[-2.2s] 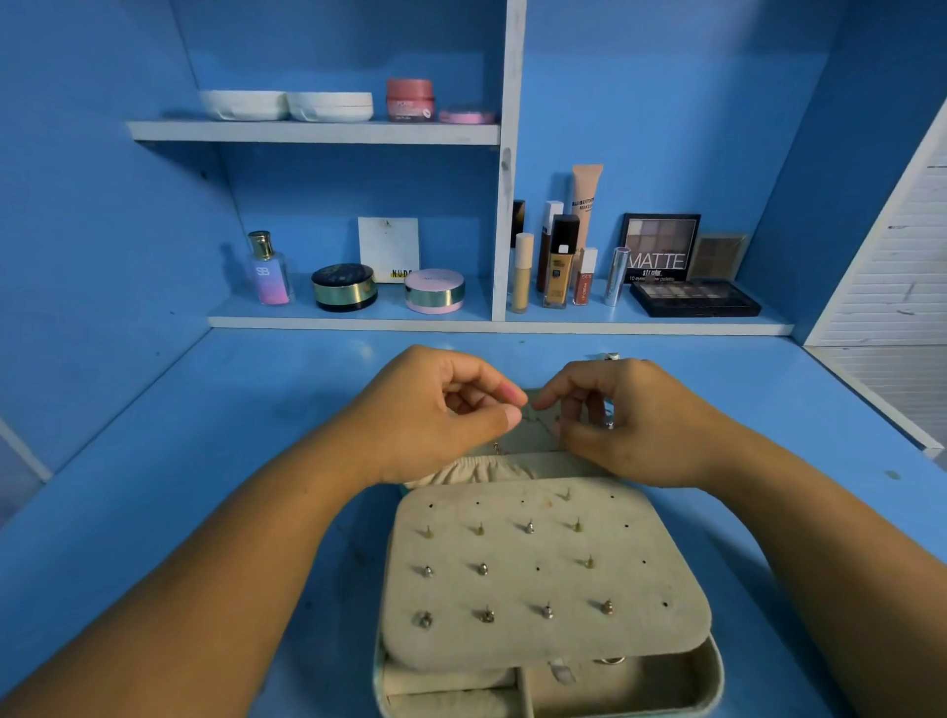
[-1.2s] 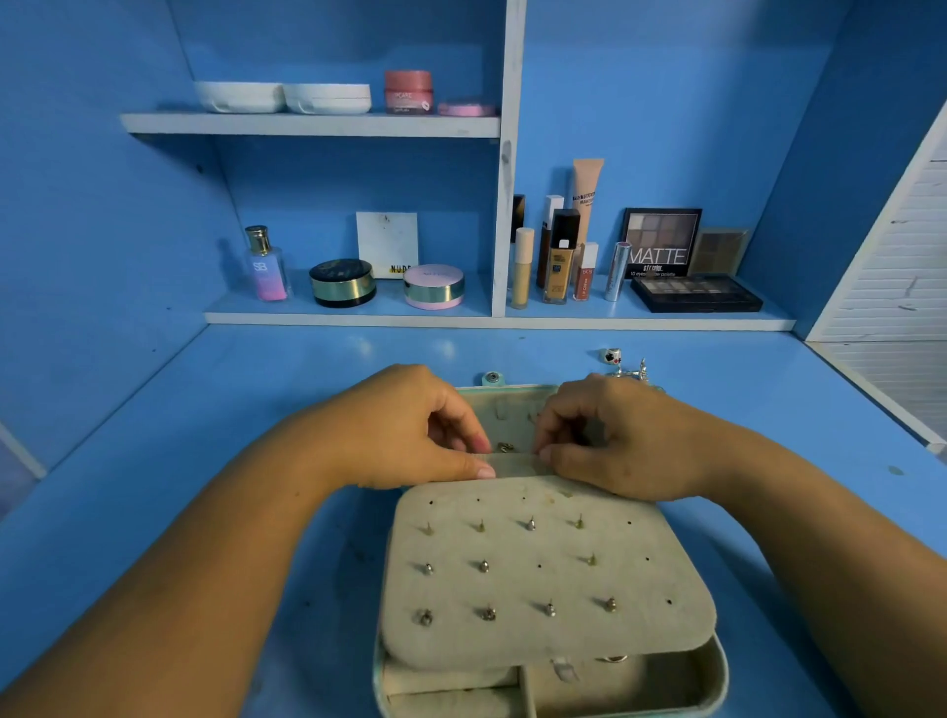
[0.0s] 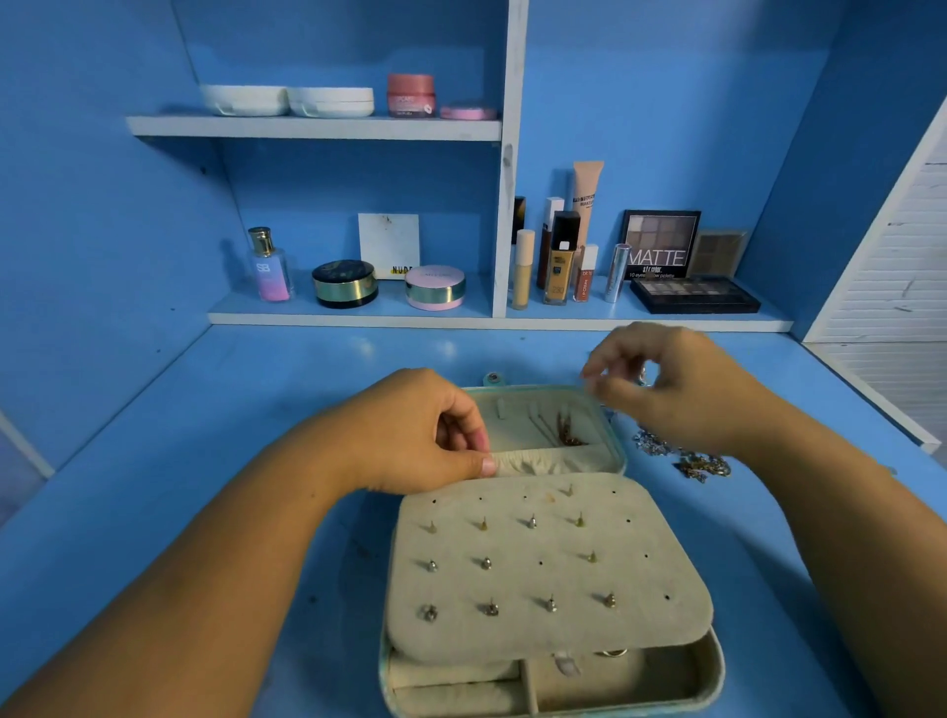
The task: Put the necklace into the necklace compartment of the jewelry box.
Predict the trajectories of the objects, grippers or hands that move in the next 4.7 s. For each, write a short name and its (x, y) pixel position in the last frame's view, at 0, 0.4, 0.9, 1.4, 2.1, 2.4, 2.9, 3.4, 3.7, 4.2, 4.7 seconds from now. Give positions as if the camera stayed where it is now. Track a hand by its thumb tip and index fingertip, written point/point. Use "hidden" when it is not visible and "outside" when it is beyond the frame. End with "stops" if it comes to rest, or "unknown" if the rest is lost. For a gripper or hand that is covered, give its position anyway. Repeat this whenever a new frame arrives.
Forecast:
dark beaded chain necklace: hidden hidden (654, 429) (620, 332) (518, 352) (511, 368) (502, 416) (495, 394) (494, 401) (488, 422) (499, 424)
left hand: (498, 467)/(485, 457) (503, 456)/(499, 374) (509, 457)/(498, 374) (520, 432)/(508, 365) (481, 341)/(491, 355) (468, 353)/(470, 363) (477, 375)/(472, 383) (467, 376)/(475, 376) (474, 389)/(482, 388) (469, 414)/(472, 425) (516, 412)/(526, 397)
right hand: (588, 380)/(585, 382) (674, 366)/(678, 373) (651, 419)/(666, 423) (636, 293)/(627, 322) (553, 356)/(552, 350) (563, 384)/(549, 388) (535, 401)/(503, 398) (530, 397)/(499, 388) (524, 403)/(496, 391) (537, 416)/(507, 413) (511, 433)/(500, 434)

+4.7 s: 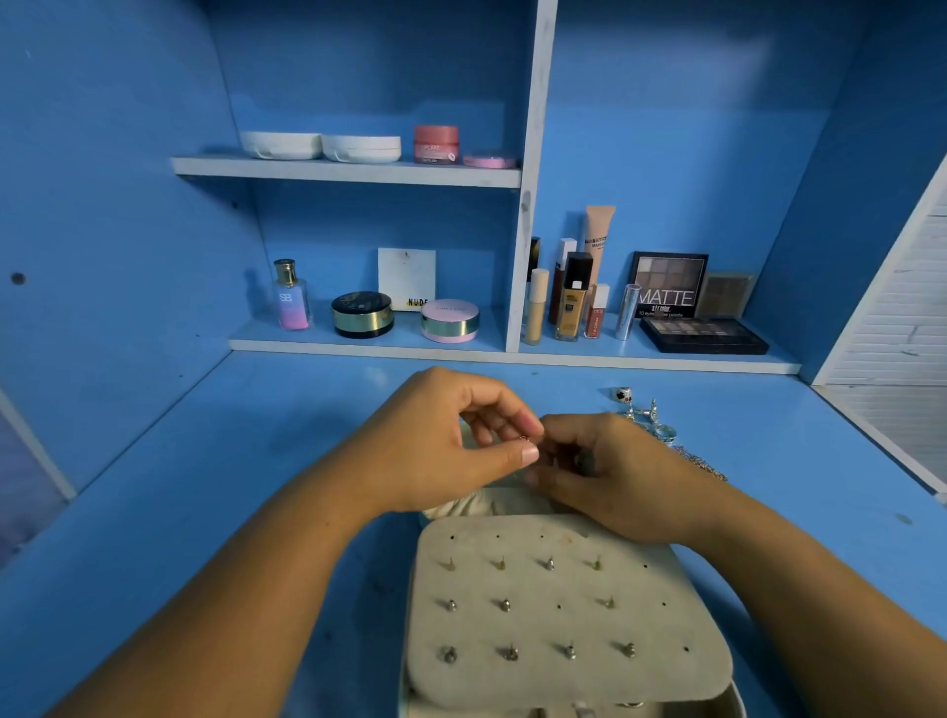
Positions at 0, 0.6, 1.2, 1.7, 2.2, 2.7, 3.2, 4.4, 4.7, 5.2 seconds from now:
silver chain necklace with small pendant: hidden hidden hidden hidden hidden hidden (685, 462) (573, 437) (576, 438) (603, 369)
left hand: (532, 451)/(543, 437) (507, 504)/(497, 492) (502, 496)/(497, 497) (499, 493)/(497, 494) (500, 494)/(496, 495) (506, 494)/(502, 466) (519, 486)/(513, 417) (581, 452)/(585, 417) (608, 478)/(615, 443) (558, 422)/(570, 421)
right hand: (526, 471)/(515, 472) (544, 463)/(518, 449) (535, 482)/(514, 483) (537, 485)/(518, 482) (533, 490)/(516, 488) (678, 428)/(677, 423) (686, 450)/(707, 464) (568, 384)/(560, 397) (568, 380)/(562, 396) (671, 319)/(669, 336)

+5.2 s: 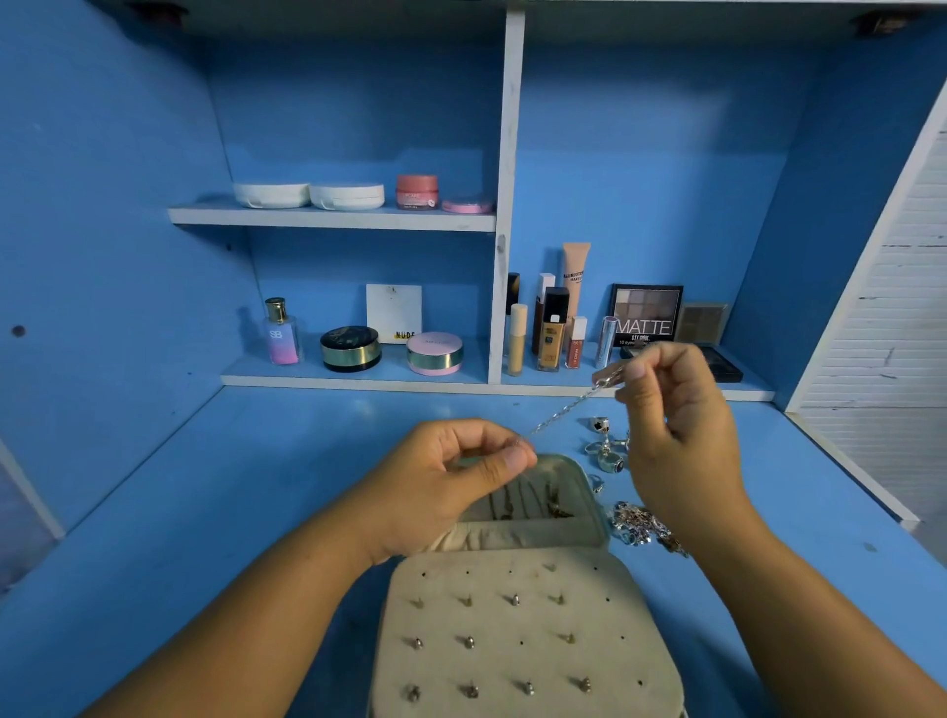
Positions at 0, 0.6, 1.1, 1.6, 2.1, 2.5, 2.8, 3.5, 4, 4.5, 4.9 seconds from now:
silver chain necklace with small pendant: (565, 409) (531, 422) (509, 460) (534, 427) (541, 476) (536, 431) (522, 427) (462, 464) (444, 476) (443, 484) (454, 490)
left hand: (523, 460)/(537, 458) (462, 389)/(484, 399) (495, 411)/(514, 415) (494, 430)/(504, 437) (553, 483)/(552, 460) (530, 467)/(537, 467) (495, 445)/(505, 445) (438, 468)/(426, 488) (409, 481)/(392, 496) (406, 490)/(382, 490) (435, 512)/(416, 518)
right hand: (628, 360)/(625, 377) (613, 415)/(609, 429) (499, 479)/(489, 436) (540, 418)/(521, 435) (536, 435)/(512, 441) (566, 411)/(539, 410) (567, 401)/(537, 409) (504, 451)/(515, 472) (464, 452)/(495, 464) (465, 473)/(464, 466) (478, 489)/(461, 478)

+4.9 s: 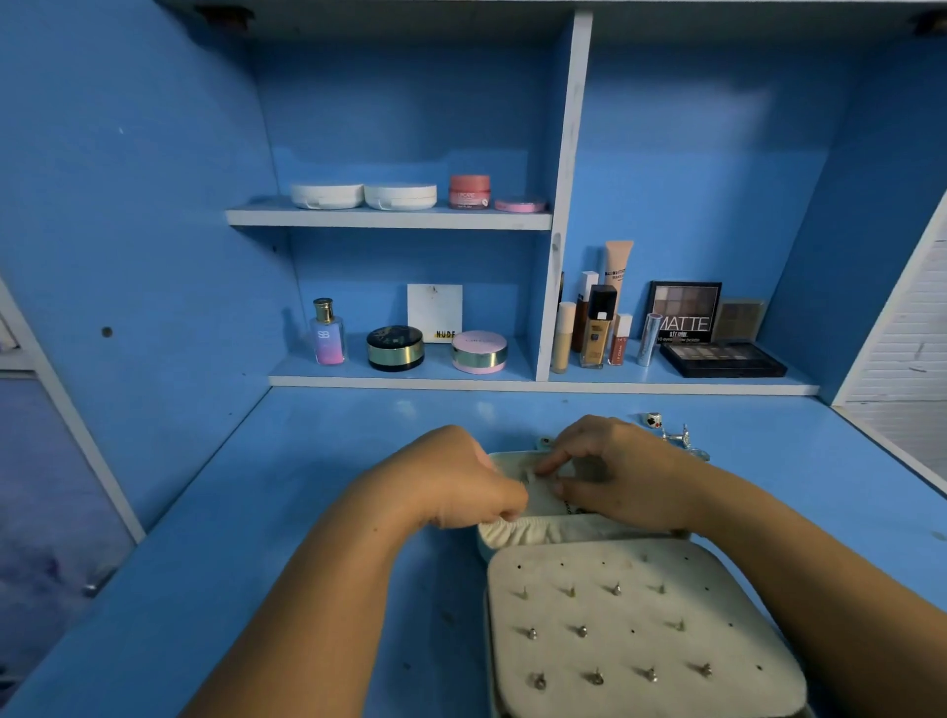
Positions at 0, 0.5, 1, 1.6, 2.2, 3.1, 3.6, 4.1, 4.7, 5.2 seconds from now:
silver chain necklace with small pendant: (528, 486) (536, 477) (539, 485) (523, 453) (521, 474) (526, 489) (525, 497) (516, 485) (528, 500) (538, 484)
left hand: (515, 507)/(497, 513) (548, 456)/(543, 473) (561, 460)/(559, 473) (501, 452)/(495, 471) (488, 458)/(465, 465) (520, 499)/(506, 514) (526, 496)/(500, 509) (541, 463)/(535, 482) (515, 505)/(510, 494) (527, 530)/(516, 516)
right hand: (549, 484)/(530, 473) (568, 481)/(539, 451) (550, 480)/(545, 494) (559, 440)/(569, 462) (538, 450)/(554, 446) (550, 481)/(538, 474) (544, 495)/(525, 491) (535, 493)/(523, 464) (552, 468)/(550, 488) (548, 462)/(544, 470)

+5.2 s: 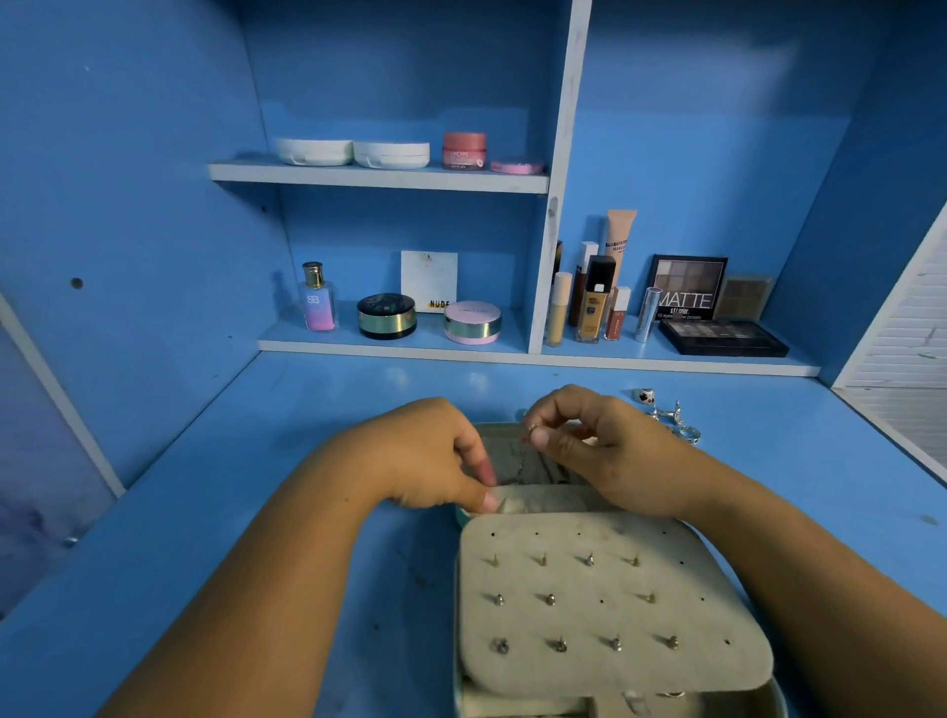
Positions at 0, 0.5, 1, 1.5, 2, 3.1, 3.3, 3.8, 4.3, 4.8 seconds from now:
silver chain necklace with small pendant: (524, 456) (515, 475) (513, 476) (516, 461) (531, 463) stops
silver necklace with ring pendant: hidden hidden hidden hidden hidden hidden hidden (707, 487) (730, 464) (612, 413)
left hand: (506, 500)/(496, 485) (498, 492)/(494, 485) (500, 493)/(495, 486) (504, 493)/(495, 486) (500, 493)/(497, 485) (517, 467)/(519, 423) (537, 460)/(524, 431) (518, 451)/(510, 440) (514, 466)/(521, 439) (536, 441)/(537, 423)
right hand: (530, 432)/(526, 440) (520, 483)/(509, 484) (518, 490)/(516, 490) (538, 489)/(513, 493) (534, 488)/(520, 477) (638, 398)/(648, 415) (677, 386)/(692, 408) (706, 498)/(695, 481) (725, 463)/(725, 467) (626, 385)/(616, 382)

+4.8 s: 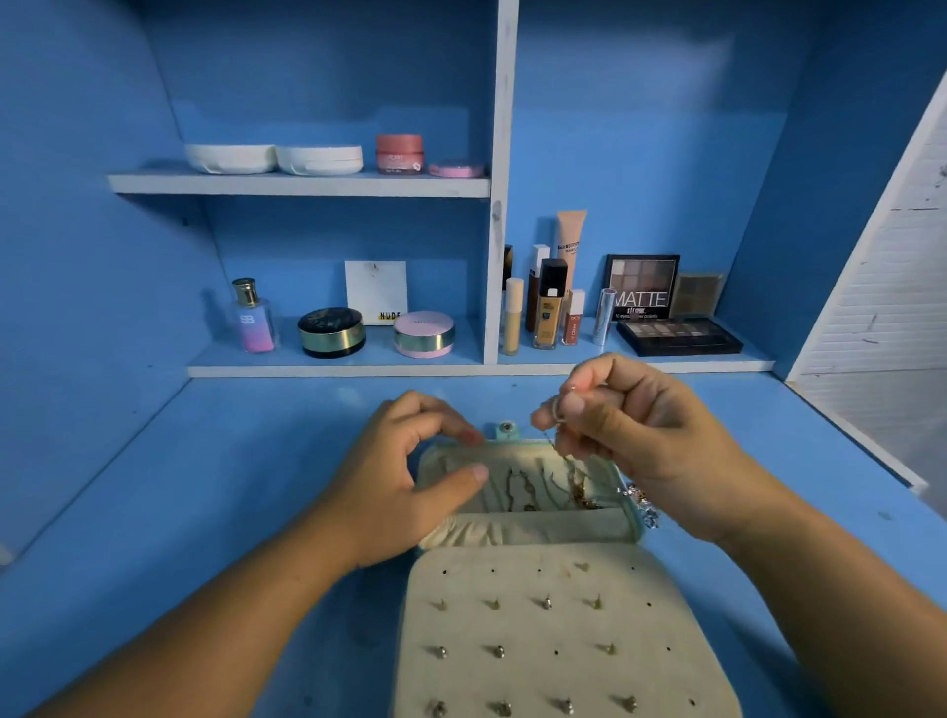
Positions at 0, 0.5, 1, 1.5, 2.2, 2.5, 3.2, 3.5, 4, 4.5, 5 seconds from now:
silver necklace with ring pendant: (559, 437) (506, 455) (520, 455) (498, 409) (494, 420) (473, 452) (492, 450) (491, 421) (490, 409) (492, 400) (497, 388)
left hand: (484, 469)/(487, 445) (538, 494)/(540, 465) (527, 468)/(533, 461) (468, 411)/(482, 440) (428, 373)/(444, 383) (451, 387)/(461, 400) (468, 405)/(472, 410) (444, 384)/(445, 402) (433, 386)/(441, 412) (424, 381)/(409, 403) (416, 372)/(399, 378)
right hand: (572, 407)/(563, 402) (509, 450)/(503, 442) (514, 438)/(509, 420) (563, 391)/(549, 380) (559, 421)/(530, 422) (519, 471)/(501, 448) (504, 457)/(497, 470) (539, 421)/(524, 445) (559, 390)/(544, 425) (570, 382)/(552, 411) (574, 375)/(560, 403)

